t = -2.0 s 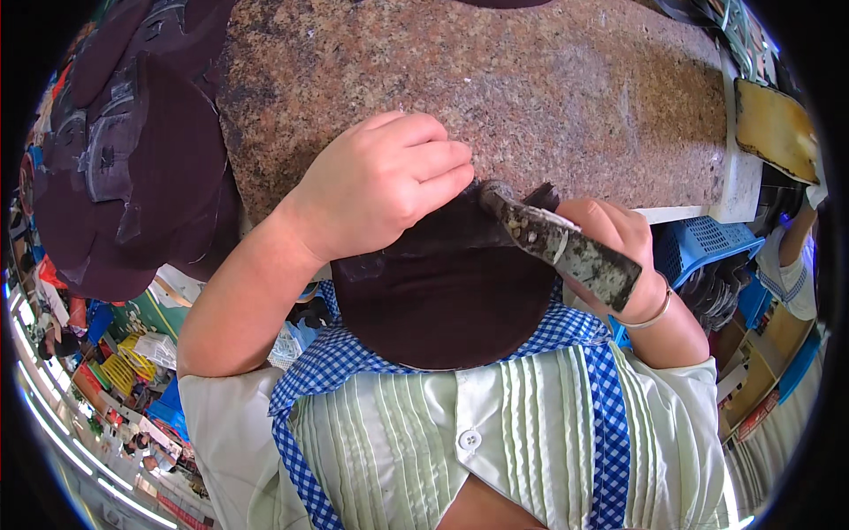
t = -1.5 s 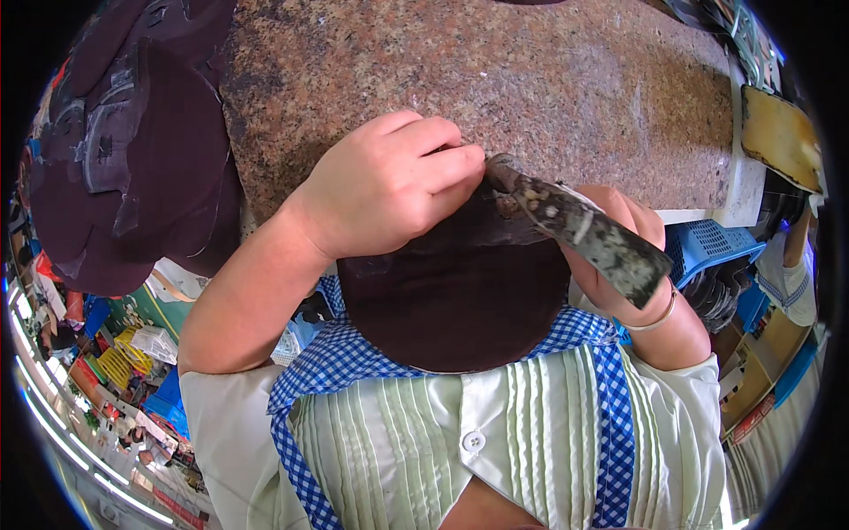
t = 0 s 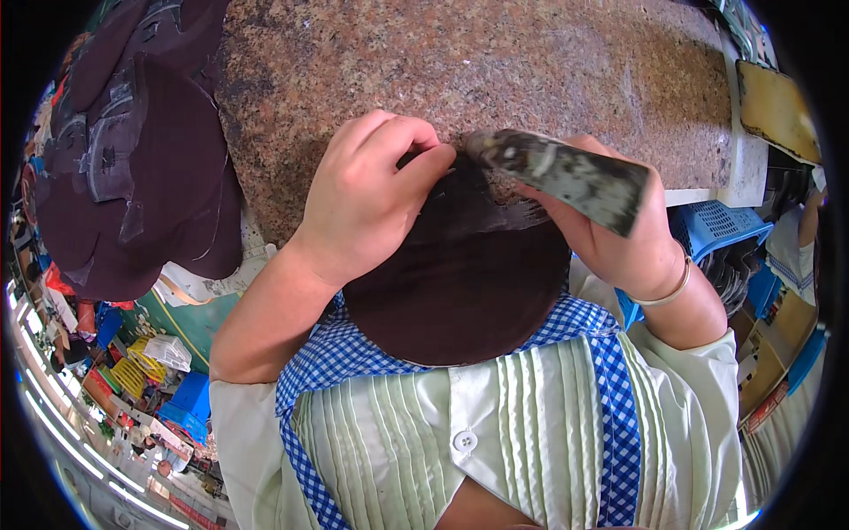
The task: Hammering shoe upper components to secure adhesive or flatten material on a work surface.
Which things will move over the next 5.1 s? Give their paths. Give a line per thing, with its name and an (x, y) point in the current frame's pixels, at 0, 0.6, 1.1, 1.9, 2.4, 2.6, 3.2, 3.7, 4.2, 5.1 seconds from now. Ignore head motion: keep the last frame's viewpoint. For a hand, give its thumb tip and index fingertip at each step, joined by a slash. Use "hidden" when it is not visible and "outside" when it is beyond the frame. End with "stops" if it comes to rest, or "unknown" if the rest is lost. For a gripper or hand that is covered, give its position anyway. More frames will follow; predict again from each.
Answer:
metal hammer with wooden handle: (557, 172) (550, 197) (545, 171) (539, 181) (538, 148) (532, 170) (535, 176) (520, 166) (494, 188) (473, 202)
left hand: (428, 173)/(446, 153) (432, 182)/(451, 161) (422, 179)/(432, 155) (411, 189)/(424, 164) (418, 202)/(423, 172) (406, 193)/(413, 168) (406, 199)/(407, 172) (405, 198)/(399, 181) (405, 198)/(400, 180) (389, 199)/(384, 187)
right hand: (551, 200)/(552, 169) (554, 200)/(551, 170) (545, 195)/(540, 155) (538, 189)/(529, 150) (528, 178)/(526, 140) (531, 186)/(517, 150) (529, 185)/(511, 158) (511, 187)/(509, 158) (491, 195)/(493, 169) (471, 191)/(482, 166)

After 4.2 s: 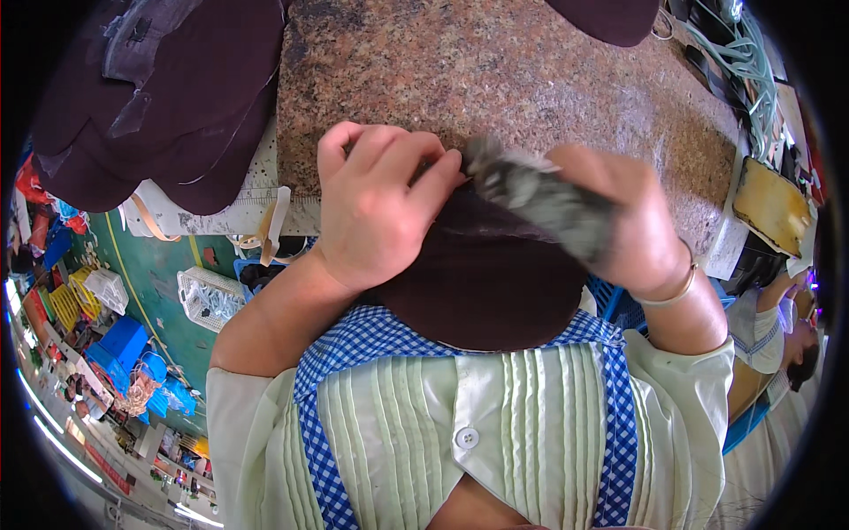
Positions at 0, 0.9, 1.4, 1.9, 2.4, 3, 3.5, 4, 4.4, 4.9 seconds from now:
metal hammer with wooden handle: (544, 199) (524, 205) (516, 183) (500, 183) (518, 193) (560, 131) (741, 188) (736, 162) (615, 122) (627, 159)
maroon shoe upper: (480, 265) (480, 266) (482, 266) (481, 268) (489, 269) (484, 258) (612, 170) (699, 107) stops
maroon shoe upper: (196, 60) (196, 60) (196, 60) (196, 60) (196, 60) (196, 60) (196, 60) outside (455, 295) (476, 267)
left hand: (446, 182)/(450, 163) (428, 179)/(432, 165) (419, 184)/(418, 168) (422, 191)/(413, 173) (428, 203)/(426, 191) (439, 202)/(426, 151) (420, 118)/(399, 36) unknown
right hand: (535, 205)/(553, 182) (522, 195)/(547, 175) (506, 196)/(533, 168) (492, 194)/(525, 168) (496, 197)/(527, 174) (540, 158)/(551, 131) (710, 172)/(721, 150) (713, 146)/(713, 131) (561, 196)/(556, 139) (581, 184)/(590, 177)

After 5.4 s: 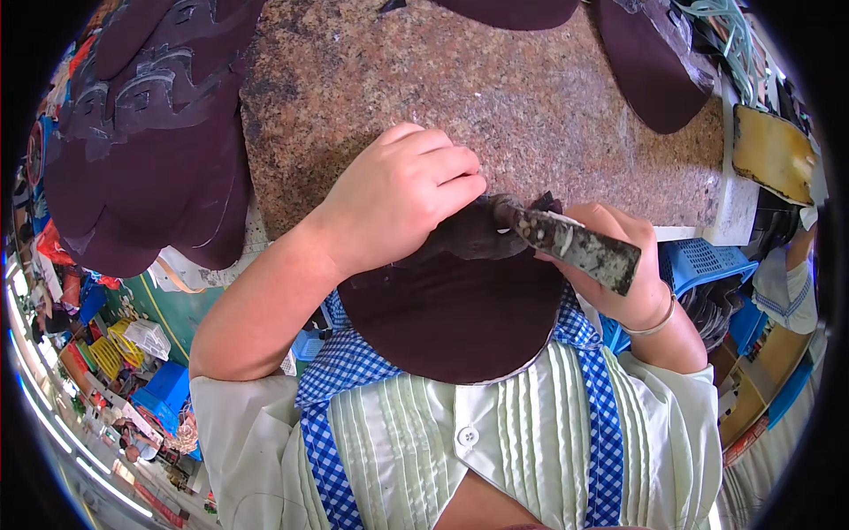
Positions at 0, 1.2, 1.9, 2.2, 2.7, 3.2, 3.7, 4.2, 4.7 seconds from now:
metal hammer with wooden handle: (565, 241) (540, 222) (540, 201) (532, 212) (530, 210) (527, 200) (526, 201) (512, 202) (504, 197)
maroon shoe upper: (454, 298) (451, 303) (456, 302) (460, 303) (466, 302) (470, 300) (473, 295) (479, 291) (482, 287)
left hand: (457, 200)/(476, 185) (437, 204)/(454, 189) (423, 207)/(437, 187) (424, 214)/(439, 193) (422, 216)/(433, 195) (417, 222)/(428, 200) (414, 220)/(422, 198) (409, 220)/(416, 200) (395, 220)/(404, 203)
right hand: (554, 253)/(561, 231) (535, 230)/(542, 202) (530, 223)/(543, 195) (524, 222)/(534, 195) (526, 217)/(523, 188) (525, 207)/(523, 179) (518, 211)/(519, 187) (511, 217)/(509, 192) (501, 212)/(494, 184)

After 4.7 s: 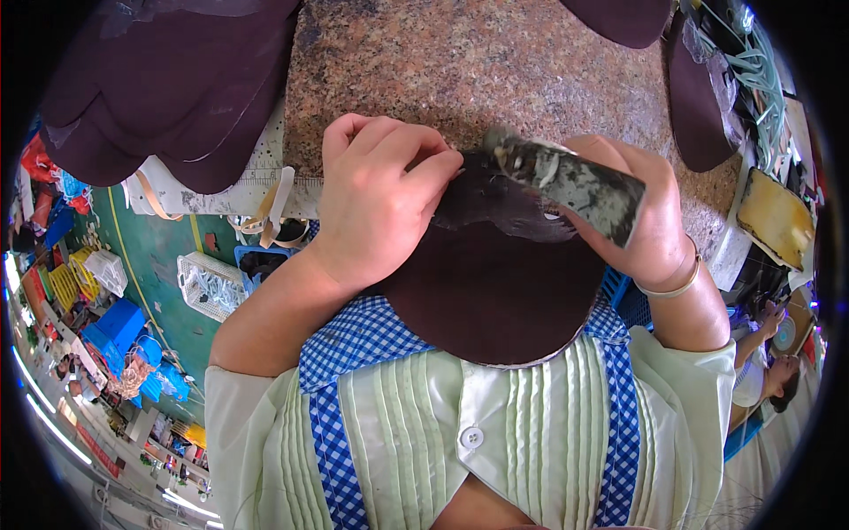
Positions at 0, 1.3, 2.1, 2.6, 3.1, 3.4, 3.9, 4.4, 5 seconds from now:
metal hammer with wooden handle: (566, 182) (548, 178) (534, 156) (521, 169) (519, 186) (523, 191) (502, 208) (652, 129) (611, 183)
maroon shoe upper: (495, 270) (488, 269) (489, 268) (488, 270) (484, 272) (488, 277) (487, 280) (498, 272) (508, 283)
left hand: (436, 176)/(456, 160) (436, 178)/(441, 165) (434, 177)/(442, 168) (439, 183)/(437, 171) (437, 188)/(431, 173) (443, 196)/(437, 181) (439, 207)/(427, 206) (441, 194)/(423, 180) (501, 219)/(493, 186)
right hand: (554, 195)/(565, 165) (536, 184)/(552, 159) (516, 177)/(541, 146) (509, 184)/(536, 155) (512, 193)/(531, 166) (518, 190)/(535, 163) (507, 198)/(527, 173) (582, 151)/(606, 149) (575, 199)/(583, 182)

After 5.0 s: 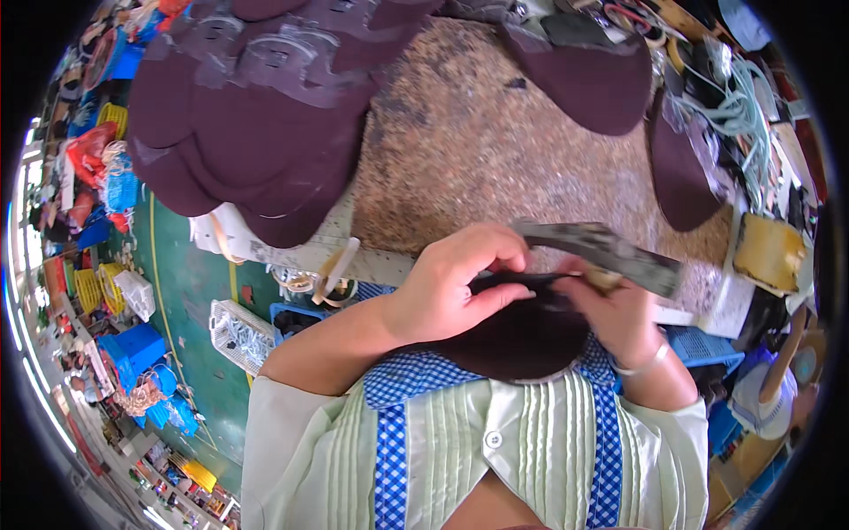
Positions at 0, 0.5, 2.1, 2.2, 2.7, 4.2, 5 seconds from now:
metal hammer with wooden handle: (600, 254) (754, 222) (617, 146) (620, 148) (621, 212) (581, 305) (581, 288)
maroon shoe upper: (511, 329) (687, 169) (691, 176) stops
maroon shoe upper: (276, 122) (284, 118) (511, 219) (507, 230) (492, 281) (482, 330) (476, 334)
left hand: (512, 288)/(504, 263) (264, 59)/(245, 30) (484, 113)/(463, 73) (474, 80)/(445, 89) (444, 196)/(460, 139) (510, 240)/(533, 234) (509, 239)/(530, 232)
right hand: (571, 270)/(577, 256) (733, 210)/(736, 201) (584, 180)/(583, 171) (585, 188)/(583, 176) (566, 259)/(576, 231) (585, 313)/(588, 288) (571, 291)/(583, 270)

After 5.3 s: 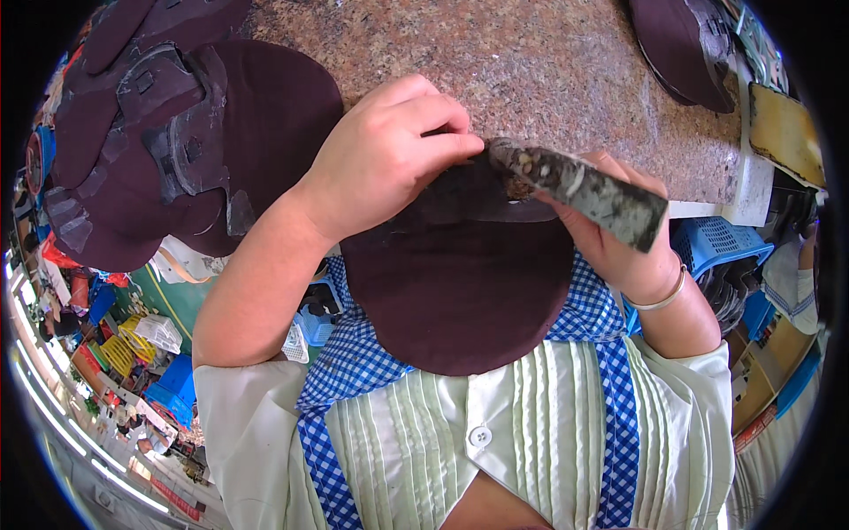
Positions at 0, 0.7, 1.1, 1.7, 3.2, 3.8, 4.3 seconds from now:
metal hammer with wooden handle: (578, 188) (580, 169) (582, 169) (564, 180) (541, 178) (517, 198) (496, 167)
maroon shoe upper: (458, 276) (460, 275) (463, 273) (465, 275) (474, 271) stops
left hand: (452, 159)/(481, 144) (440, 164)/(457, 143) (449, 153)/(463, 135) (436, 177)/(460, 157) (417, 189)/(428, 165) (414, 186)/(419, 163) (414, 183)/(411, 167)
right hand: (558, 202)/(565, 173) (559, 187)/(570, 161) (557, 183)/(554, 160) (565, 194)/(560, 164) (542, 179)/(535, 152) (515, 182)/(524, 156) (495, 179)/(512, 147)

